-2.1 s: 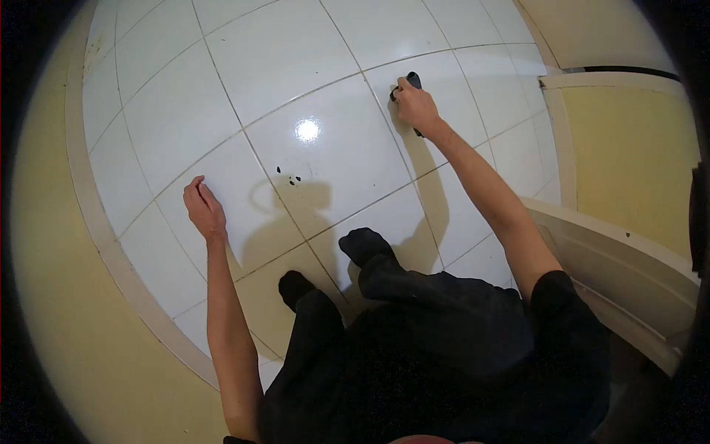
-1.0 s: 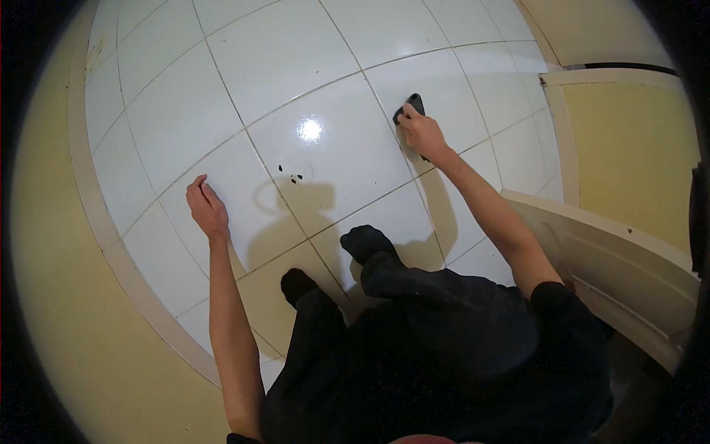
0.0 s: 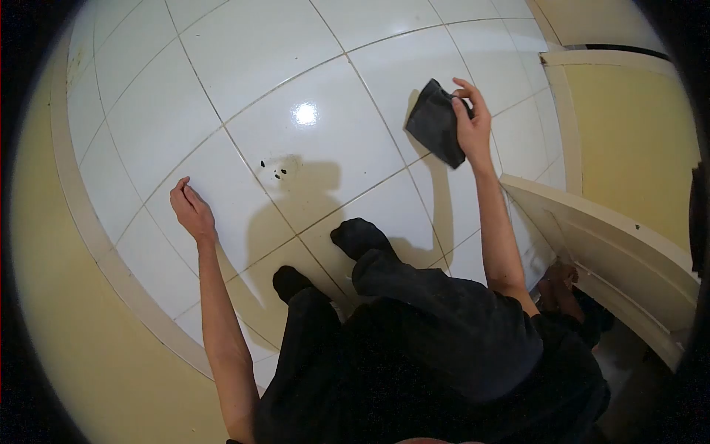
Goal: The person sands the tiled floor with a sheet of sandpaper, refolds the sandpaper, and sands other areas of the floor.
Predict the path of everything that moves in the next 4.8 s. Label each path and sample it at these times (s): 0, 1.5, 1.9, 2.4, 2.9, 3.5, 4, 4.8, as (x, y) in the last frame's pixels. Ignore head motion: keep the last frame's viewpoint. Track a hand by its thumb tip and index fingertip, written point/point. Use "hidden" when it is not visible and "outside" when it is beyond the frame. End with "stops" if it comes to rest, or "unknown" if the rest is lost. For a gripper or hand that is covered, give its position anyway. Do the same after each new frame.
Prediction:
dark gray sandpaper sheet: (437, 123) (418, 118) (416, 106) (415, 114) (417, 99) (418, 105) stops
right hand: (455, 100)/(455, 80) (394, 116)/(399, 110) (394, 103)/(394, 96) (397, 117)/(393, 109) (398, 101)/(394, 90) (399, 112)/(392, 101) (398, 111)/(392, 101) (396, 103)/(395, 97)

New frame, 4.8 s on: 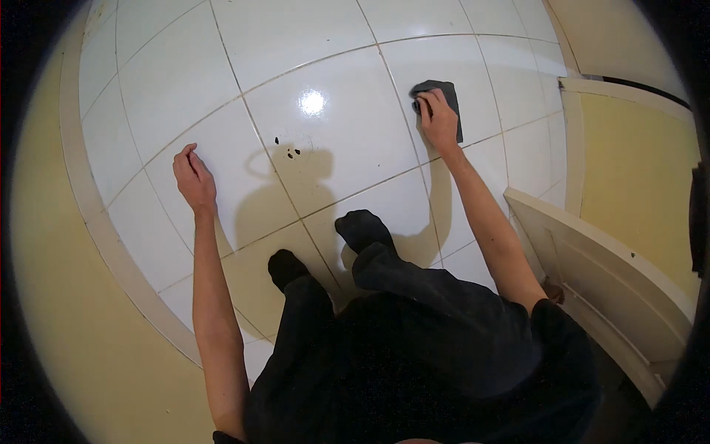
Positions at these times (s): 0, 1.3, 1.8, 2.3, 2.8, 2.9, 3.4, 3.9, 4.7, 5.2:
right hand: (420, 101)/(420, 95) (417, 120)/(414, 107) (414, 111)/(409, 97) (416, 122)/(412, 107) (412, 106)/(408, 93) (412, 115)/(408, 101) (412, 118)/(409, 106) (410, 109)/(408, 93) (414, 122)/(411, 107) (414, 114)/(410, 98)

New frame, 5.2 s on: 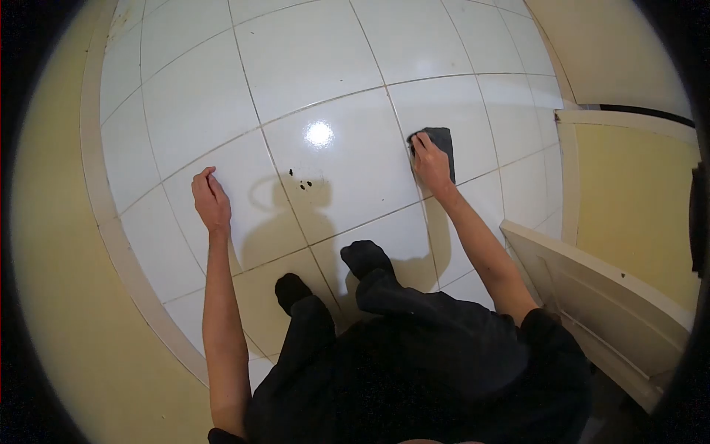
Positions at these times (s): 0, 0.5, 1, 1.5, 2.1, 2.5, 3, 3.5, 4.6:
right hand: (417, 152)/(414, 137) (417, 153)/(414, 141) (415, 155)/(416, 148) (421, 127)/(423, 123) (415, 133)/(418, 131) (416, 130)/(421, 128) (417, 131)/(420, 130) (420, 127)/(423, 126) (415, 120)/(419, 118)

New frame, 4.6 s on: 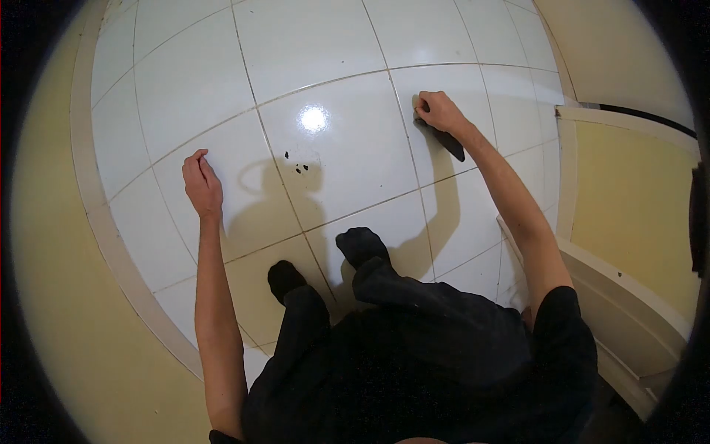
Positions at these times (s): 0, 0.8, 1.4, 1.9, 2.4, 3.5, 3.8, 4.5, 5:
dark gray sandpaper sheet: (443, 135) (444, 139) (461, 135) (446, 142) (443, 156) (440, 153) (438, 152) (431, 152) (435, 119)
right hand: (417, 106)/(421, 105) (421, 112)/(423, 109) (447, 105)/(450, 106) (427, 119)/(429, 119) (424, 131)/(427, 130) (422, 132)/(424, 129) (420, 125)/(422, 124) (417, 127)/(422, 126) (428, 90)/(432, 91)

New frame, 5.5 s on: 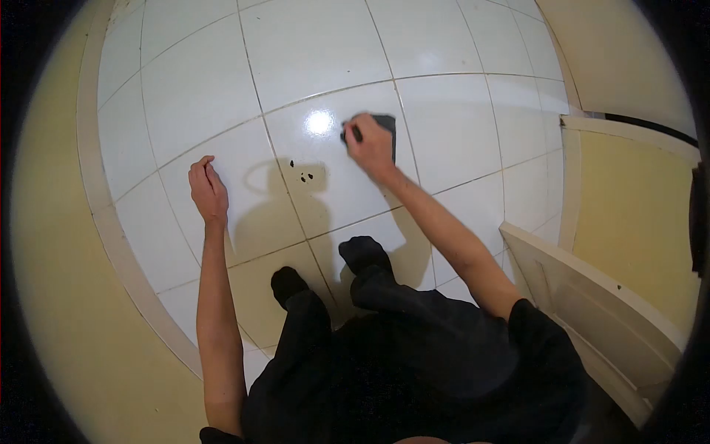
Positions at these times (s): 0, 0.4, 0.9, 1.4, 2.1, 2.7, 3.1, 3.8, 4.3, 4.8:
dark gray sandpaper sheet: (375, 135) (417, 168) (384, 63) (295, 28) (267, 103) (403, 152) (424, 133) (404, 21) outside (130, 64)
right hand: (349, 127)/(353, 127) (406, 147)/(409, 147) (377, 31)/(382, 33) (274, 5)/(279, 5) (241, 119)/(243, 116) (390, 150)/(393, 128) (413, 141)/(419, 119) (392, 22)/(402, 7) outside (122, 82)/(119, 71)

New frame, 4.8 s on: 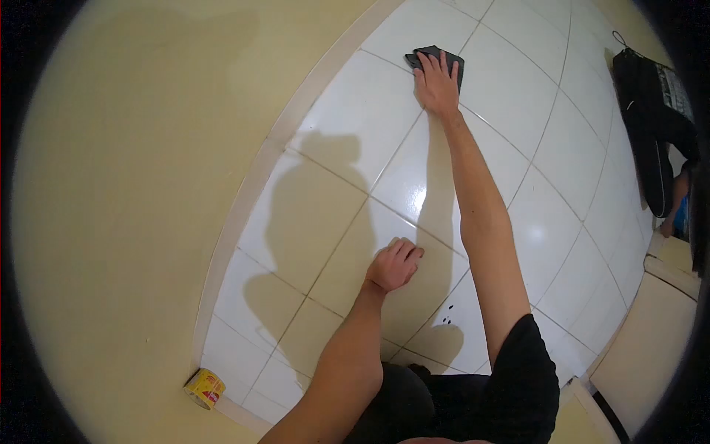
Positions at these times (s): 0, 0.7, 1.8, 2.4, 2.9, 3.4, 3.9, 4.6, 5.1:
dark gray sandpaper sheet: (438, 68) (414, 175) (523, 351) (524, 339) (503, 260) (398, 265) (442, 337) (492, 374) (523, 312)
left hand: (411, 262)/(418, 253) (412, 262)/(419, 257) (320, 279)/(325, 263) stops
right hand: (416, 70)/(421, 52) (401, 199)/(392, 178) (532, 352)/(536, 338) (519, 337)/(532, 326) (489, 261)/(505, 243) (392, 282)/(385, 264) (446, 338)/(439, 318) (492, 378)/(498, 372) (525, 318)/(529, 307)

